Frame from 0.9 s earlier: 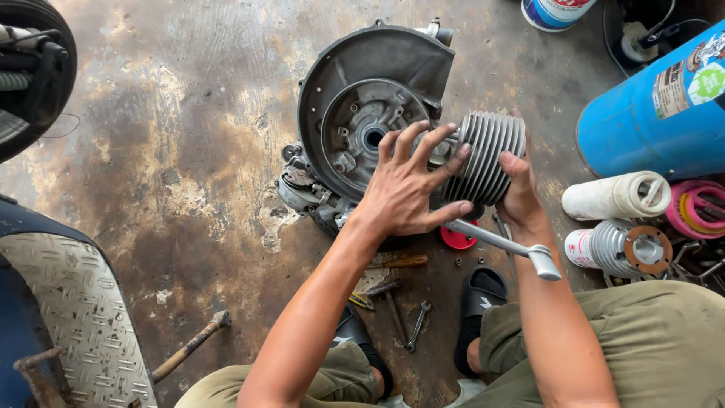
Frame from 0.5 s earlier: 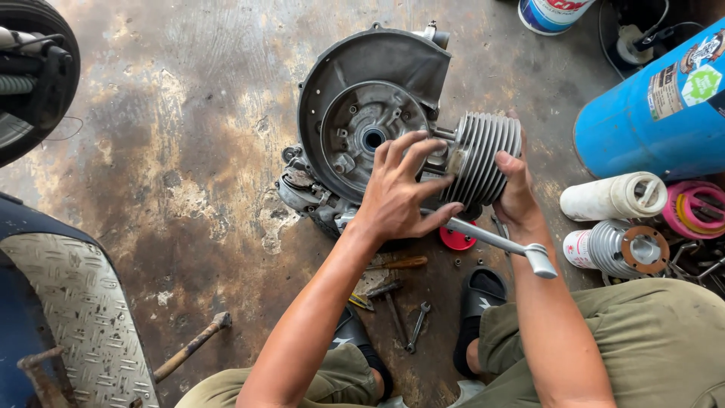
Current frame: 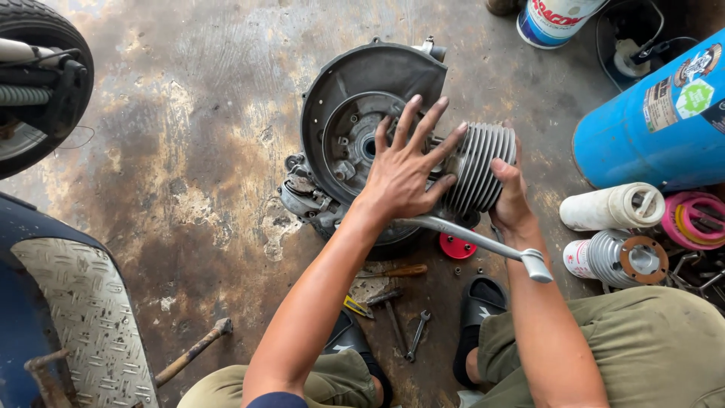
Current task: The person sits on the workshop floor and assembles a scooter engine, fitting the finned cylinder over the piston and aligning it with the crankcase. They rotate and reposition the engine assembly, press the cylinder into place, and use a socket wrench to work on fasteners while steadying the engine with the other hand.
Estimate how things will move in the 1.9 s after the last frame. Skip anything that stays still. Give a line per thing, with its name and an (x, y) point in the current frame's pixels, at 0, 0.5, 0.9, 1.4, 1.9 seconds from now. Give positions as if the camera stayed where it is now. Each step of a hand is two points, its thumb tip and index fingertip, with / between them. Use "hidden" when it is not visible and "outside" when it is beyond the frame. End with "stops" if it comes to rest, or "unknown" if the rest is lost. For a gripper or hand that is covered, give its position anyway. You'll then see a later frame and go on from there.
scooter engine crankcase with kick lever: (367, 144) (367, 144) (367, 144) (369, 151) (363, 167)
left hand: (454, 178)/(465, 128) (456, 156)/(460, 130) (307, 86)/(307, 69) (318, 124)/(322, 138) (296, 162)/(306, 172)
right hand: (500, 164)/(504, 126) (495, 168)/(502, 126) (491, 172)/(501, 126) (490, 168)/(506, 125) (493, 153)/(509, 89)

